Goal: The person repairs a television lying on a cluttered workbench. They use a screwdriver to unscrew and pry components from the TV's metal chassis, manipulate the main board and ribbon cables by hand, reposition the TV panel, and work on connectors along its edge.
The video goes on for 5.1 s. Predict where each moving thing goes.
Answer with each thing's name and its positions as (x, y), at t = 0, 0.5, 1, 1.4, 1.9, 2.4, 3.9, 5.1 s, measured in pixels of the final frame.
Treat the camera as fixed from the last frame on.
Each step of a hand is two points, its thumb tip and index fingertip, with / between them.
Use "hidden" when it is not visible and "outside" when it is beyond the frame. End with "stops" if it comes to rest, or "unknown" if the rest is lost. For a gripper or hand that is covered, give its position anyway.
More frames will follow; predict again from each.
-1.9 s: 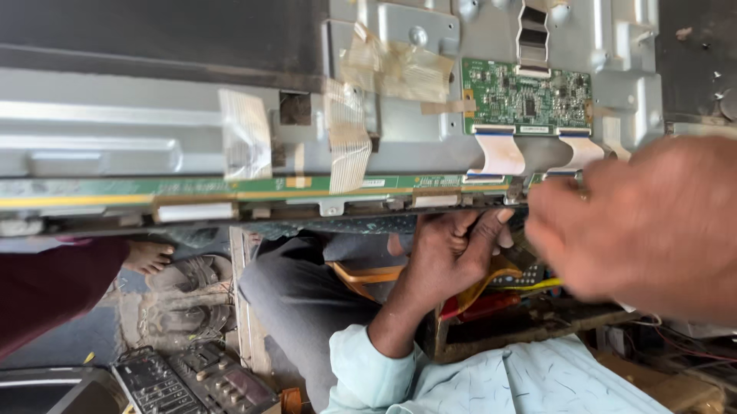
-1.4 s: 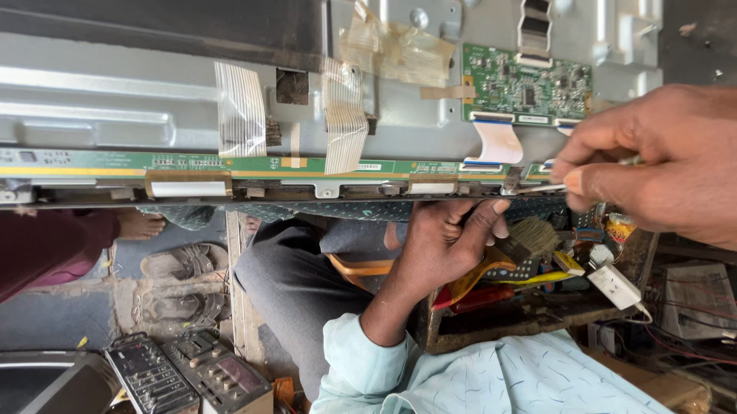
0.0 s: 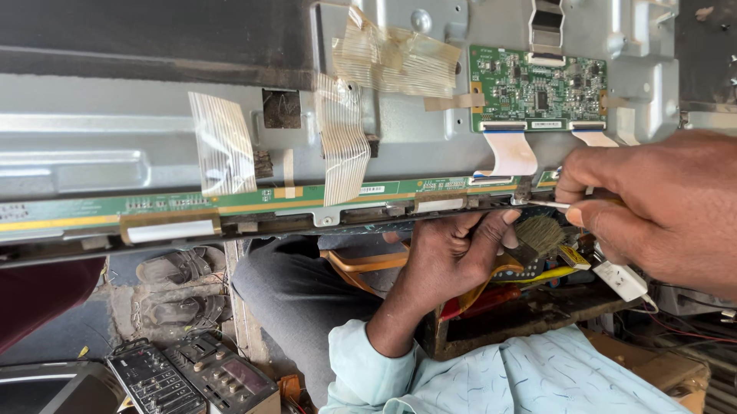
yellow-handled screwdriver: (567, 207) (543, 210) (608, 191) (612, 192) (609, 203) (618, 189) outside (676, 224)
left hand: (510, 216)/(518, 223) (508, 220)/(518, 215) (502, 208)/(507, 219) (482, 197)/(485, 217) (476, 195)/(477, 217) (468, 191)/(468, 197) (493, 200)/(505, 193) (671, 117)/(698, 92)
right hand: (580, 218)/(583, 221) (580, 232)/(564, 221) (572, 214)/(577, 195) (578, 200)/(663, 147) (593, 188)/(650, 163) (584, 190)/(673, 147) outside (685, 240)/(665, 233)

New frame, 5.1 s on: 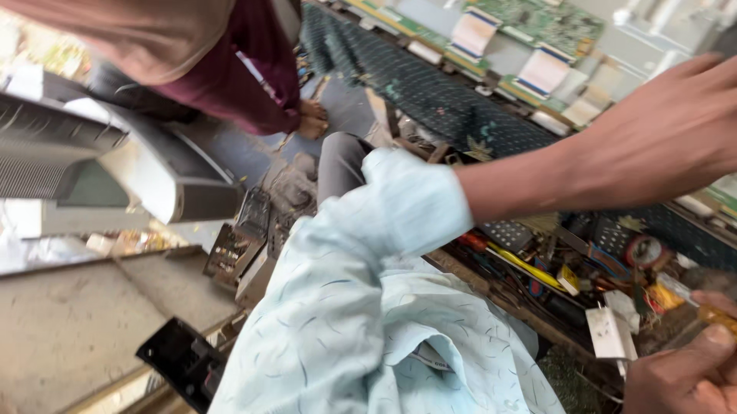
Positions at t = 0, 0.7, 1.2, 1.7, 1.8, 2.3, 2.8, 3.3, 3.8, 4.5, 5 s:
yellow-handled screwdriver: (708, 310) hidden hidden (666, 283) (616, 246) (466, 86) (447, 95) (416, 72) (409, 62) (421, 91) (413, 109)
wooden tool drawer: (564, 270) (531, 256) (556, 230) (514, 186) (514, 186) (514, 186) (514, 186) (514, 186) (514, 186) hidden hidden
left hand: (711, 143)/outside (418, 203)/(416, 189) (446, 165)/(426, 158) (406, 123)/(417, 121) (392, 107)/(404, 99) (391, 90)/(403, 91) (389, 104)/(408, 101) (385, 92)/(405, 98) (387, 96)/(407, 106) (392, 106)/(412, 118) (391, 118)/(409, 133)
right hand: (707, 332)/(690, 316) (513, 317)/(542, 289) (576, 323)/(607, 297) (616, 262)/(651, 248) (586, 227)/(606, 212) (467, 94)/(490, 61) (444, 96)/(486, 86) (411, 72)/(446, 66) (405, 61)/(432, 52) (405, 85)/(427, 91) (406, 106)/(413, 117)

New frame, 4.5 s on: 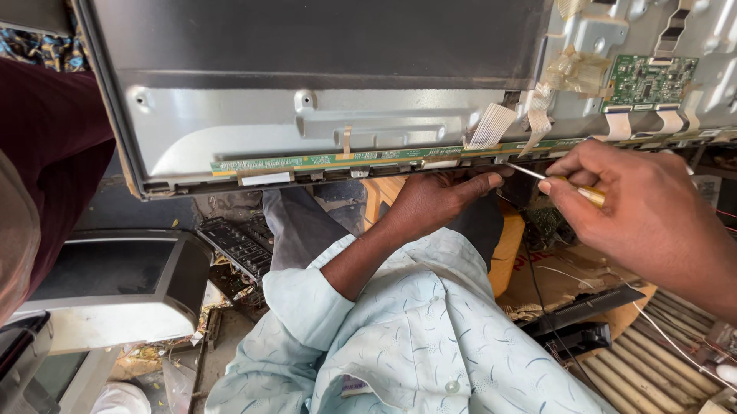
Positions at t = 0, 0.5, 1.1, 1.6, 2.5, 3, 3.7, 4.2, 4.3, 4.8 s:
yellow-handled screwdriver: (570, 190) (538, 187) (525, 187) (534, 192) (514, 177) (522, 186) (545, 192) (567, 197) (558, 201) (558, 183)
left hand: (496, 180)/(503, 170) (496, 187)/(502, 182) (490, 199)/(499, 190) (489, 189)/(498, 184) (487, 188)/(495, 183) (486, 187)/(493, 183) (488, 191)/(494, 181) (479, 190)/(486, 181) (477, 191)/(482, 183) (481, 176)/(487, 171)
right hand: (550, 189)/(559, 176) (539, 193)/(536, 190) (548, 219)/(546, 202) (532, 200)/(539, 185) (546, 211)/(537, 186) (531, 190)/(523, 190) (541, 217)/(546, 205) (545, 200)/(586, 173) (534, 209)/(574, 187) (541, 197)/(582, 175)

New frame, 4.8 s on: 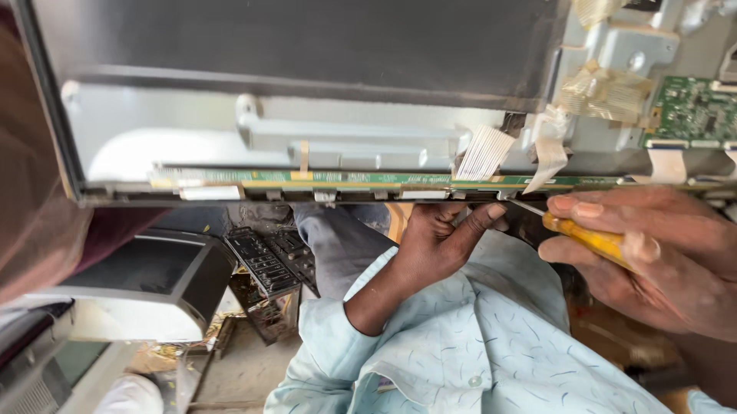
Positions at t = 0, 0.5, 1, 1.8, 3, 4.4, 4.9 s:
yellow-handled screwdriver: (576, 231) (568, 214) (558, 212) (560, 239) (580, 232) (715, 270) outside
left hand: (495, 212)/(503, 207) (485, 165)/(493, 169) (485, 161)/(493, 166) (483, 159)/(492, 165) (490, 178)/(460, 167) (464, 173)/(465, 174) outside
right hand: (559, 245)/(601, 225) (537, 219)/(578, 218) (550, 206)/(568, 206) (538, 244)/(572, 250) (545, 218)/(598, 226) (637, 259)/outside outside

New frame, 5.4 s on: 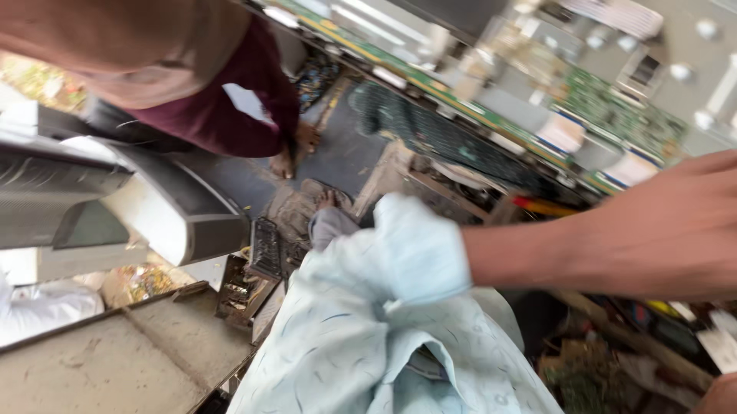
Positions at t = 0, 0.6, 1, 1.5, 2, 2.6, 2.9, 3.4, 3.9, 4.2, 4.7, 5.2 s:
yellow-handled screwdriver: (688, 213) (436, 80) (360, 11) (363, 11) (332, 8) (421, 61) (403, 80) (402, 92) (424, 113) (435, 124) (429, 122) (413, 100)
right hand: outside (441, 88)/(453, 50) (359, 16)/outside (360, 18)/outside (328, 18)/outside (420, 69)/(431, 52) (401, 82)/(414, 84) (404, 93)/(409, 102) (415, 121)/(409, 101) (436, 129)/(444, 125) (438, 131)/(436, 127) (406, 104)/(404, 104)

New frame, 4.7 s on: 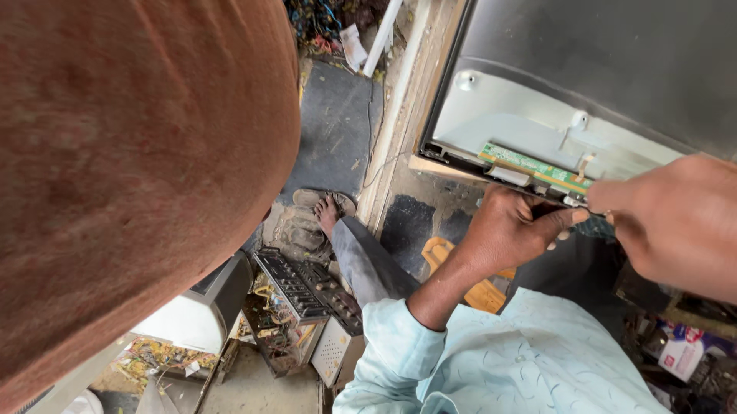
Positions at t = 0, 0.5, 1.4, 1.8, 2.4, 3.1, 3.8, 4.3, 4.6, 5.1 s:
yellow-handled screwdriver: (599, 209) (625, 216) (614, 217) (609, 218) (582, 213) (609, 226) (615, 226) (619, 226) (646, 228) (633, 243)
left hand: (582, 214)/(573, 216) (575, 217)/(572, 216) (577, 216)/(566, 218) (577, 219)/(570, 223) (579, 219)/(575, 216) (575, 222)/(572, 220) (574, 220)/(563, 226) stops
right hand: (631, 230)/(609, 215) (620, 224)/(599, 212) (626, 248)/(615, 216) (629, 229)/(617, 220) (634, 241)/(610, 224) (622, 232)/(605, 224) (637, 248)/(627, 225) (613, 246)/(637, 224) (624, 258)/(688, 223) (615, 273)/(654, 266)

